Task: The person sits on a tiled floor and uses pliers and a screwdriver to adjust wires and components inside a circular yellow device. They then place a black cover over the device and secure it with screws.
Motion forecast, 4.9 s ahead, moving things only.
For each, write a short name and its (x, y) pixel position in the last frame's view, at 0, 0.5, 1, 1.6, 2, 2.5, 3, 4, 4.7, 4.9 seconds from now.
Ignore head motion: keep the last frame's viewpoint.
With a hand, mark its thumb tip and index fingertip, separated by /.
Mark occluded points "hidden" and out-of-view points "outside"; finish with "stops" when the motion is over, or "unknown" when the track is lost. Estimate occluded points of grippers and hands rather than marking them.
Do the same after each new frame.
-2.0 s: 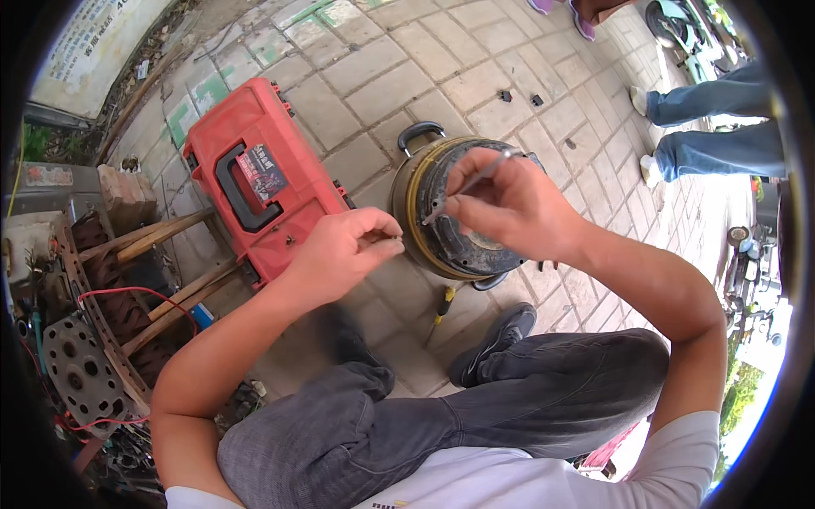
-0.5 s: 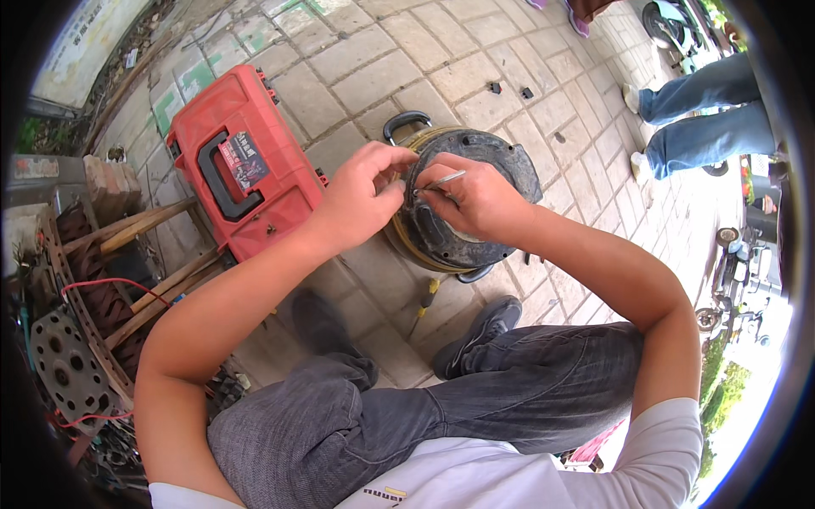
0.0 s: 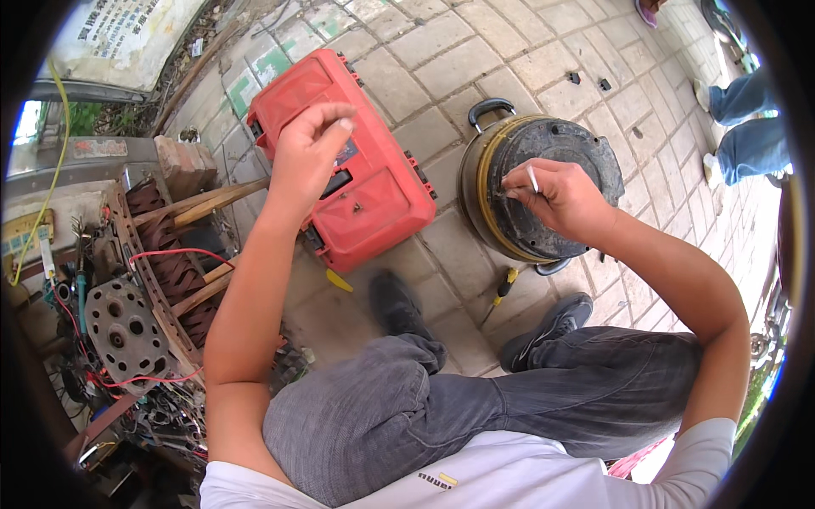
silver L-shaped hex key: (532, 179) (532, 163) (526, 159) (543, 164) (543, 185) (544, 200) (541, 183) hidden hidden hidden
red-handled needle-nose pliers: (604, 256) (604, 256) (604, 256) (604, 256) (604, 256) (604, 256) (604, 256) (606, 237) (631, 192) (656, 144)
left hand: (348, 122)/(355, 112) (346, 183)/(345, 170) (352, 191)/(352, 178) (353, 203)/(352, 188) (367, 200)/(365, 187) (553, 218)/(559, 175) (537, 166)/(540, 191) (542, 175)/(525, 181) (577, 155)/(555, 167) (473, 47)/(464, 69)
right hand: (511, 195)/(514, 184) (506, 185)/(510, 178) (509, 188)/(502, 174) (505, 189)/(502, 177) (503, 189)/(502, 179) (518, 197)/(522, 187) (549, 179)/(536, 139) (602, 249)/(615, 246) (630, 195)/(639, 198) (655, 154)/(658, 157)

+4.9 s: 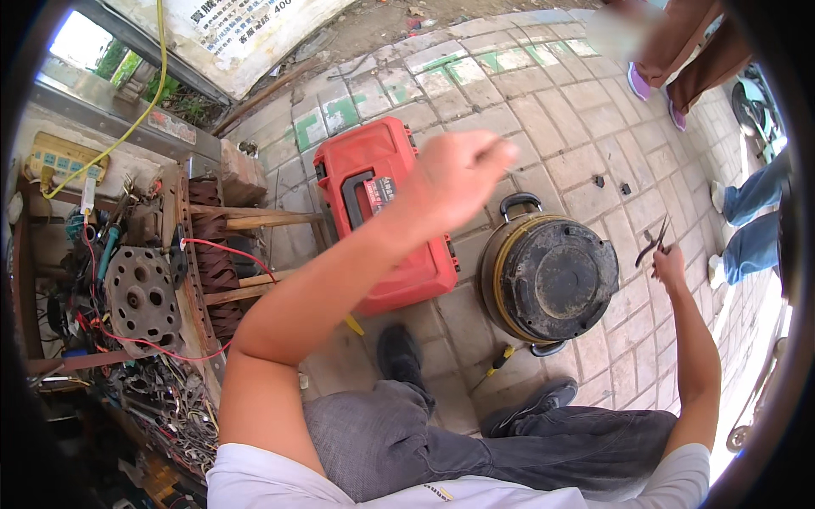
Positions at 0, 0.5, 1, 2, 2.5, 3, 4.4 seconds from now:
red-handled needle-nose pliers: (656, 243) (414, 221) (391, 221) stops
yellow and black screwdriver: (499, 363) (499, 363) (485, 374) (604, 341) (597, 397) (632, 378) (601, 348)
left hand: (506, 159)/(496, 174) (360, 207)/(360, 203) (390, 277)/(391, 267) (474, 359)/(485, 344) (496, 382)/(504, 367) (559, 367)/(563, 356) (563, 341)/(567, 332)
right hand: (654, 253)/(657, 256) (432, 227)/(439, 217) (493, 372)/(493, 367) (619, 360)/(631, 320) (608, 409)/(622, 389) (630, 396)/(648, 371) (606, 367)/(602, 343)

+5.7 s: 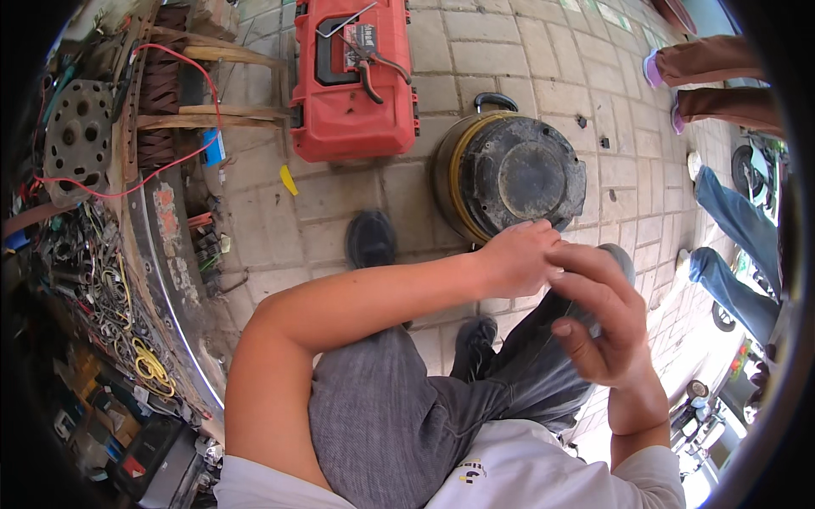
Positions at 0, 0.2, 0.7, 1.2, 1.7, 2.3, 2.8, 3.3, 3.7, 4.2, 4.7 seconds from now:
yellow and black screwdriver: (584, 274) (587, 275) (572, 266) (568, 263) (567, 259) stops
left hand: (551, 268)/(555, 256) (557, 271)/(564, 260) (554, 265)/(567, 245) (379, 149)/(375, 141) (353, 110)/(352, 105) (393, 135)/(397, 128) (476, 216)/(481, 207) (476, 213)/(483, 204) (434, 149)/(433, 137) (352, 97)/(350, 93) (420, 118)/(422, 117)
right hand: (550, 326)/(542, 272) (390, 232)/(376, 202) (589, 303)/(580, 270) (576, 287)/(576, 264) (569, 283)/(570, 257) (582, 284)/(571, 253) (574, 283)/(569, 244) (563, 284)/(564, 250) (568, 280)/(565, 244) (561, 282)/(563, 246) (567, 279)/(567, 241)

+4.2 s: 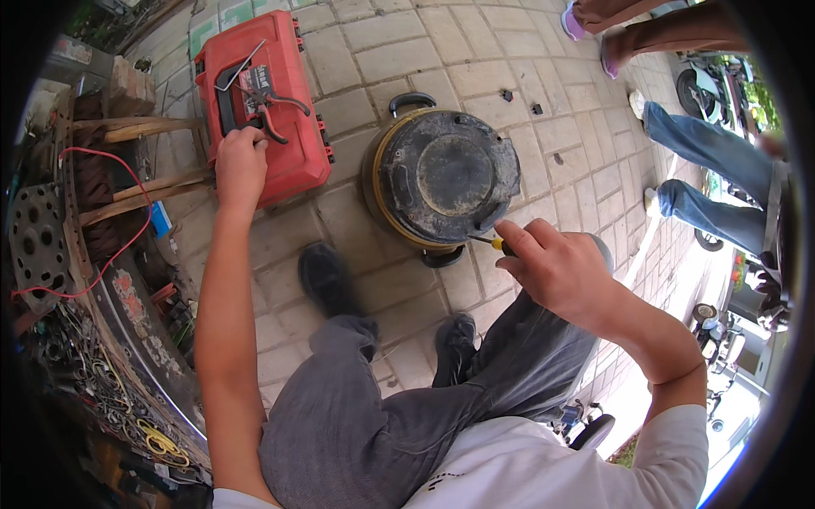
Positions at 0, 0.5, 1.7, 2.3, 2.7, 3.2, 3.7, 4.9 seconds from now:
yellow and black screwdriver: (500, 244) (504, 246) (493, 239) (503, 249) (497, 232) (449, 225) (440, 223) (453, 215)
left hand: (263, 142)/(260, 139) (324, 148)/(327, 145) (491, 135)/(492, 136) (483, 138)/(485, 127) (405, 220)/(406, 200) (419, 230)/(420, 211) (419, 231)/(421, 210) (434, 231)/(435, 211)
right hand: (509, 271)/(499, 236) (515, 267)/(502, 230) (507, 283)/(490, 249) (513, 277)/(508, 245) (499, 254)/(504, 226) (463, 245)/(459, 225) (462, 241)/(449, 223) (465, 240)/(461, 208)

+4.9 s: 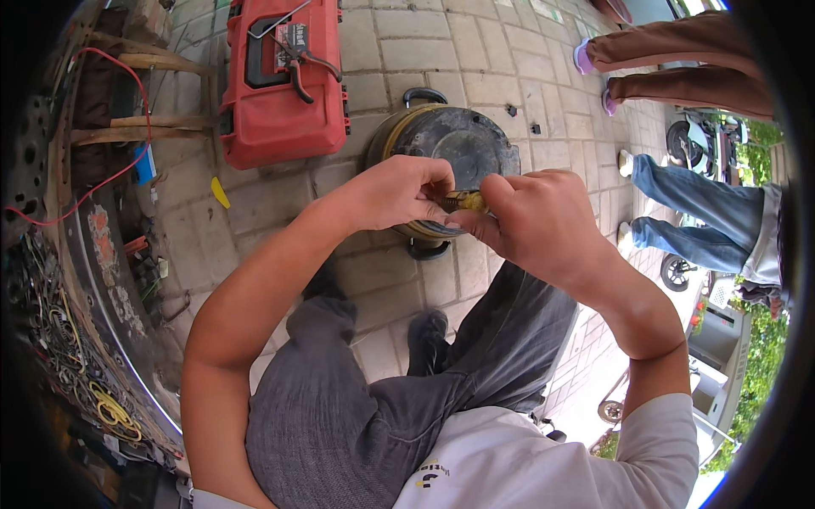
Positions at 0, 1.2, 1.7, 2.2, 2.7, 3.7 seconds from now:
yellow and black screwdriver: (469, 201) (458, 205) (521, 112) (510, 105) (508, 92) (516, 97)
left hand: (444, 215)/(448, 196) (447, 133)/(464, 101) (446, 139)/(464, 112) (451, 135)/(465, 103) (508, 116)/(510, 94) (499, 116)/(503, 103)
right hand: (480, 224)/(483, 194) (461, 218)/(467, 193) (525, 118)/(535, 104) (524, 108)/(525, 96) (517, 97)/(520, 82) (533, 100)/(538, 81)

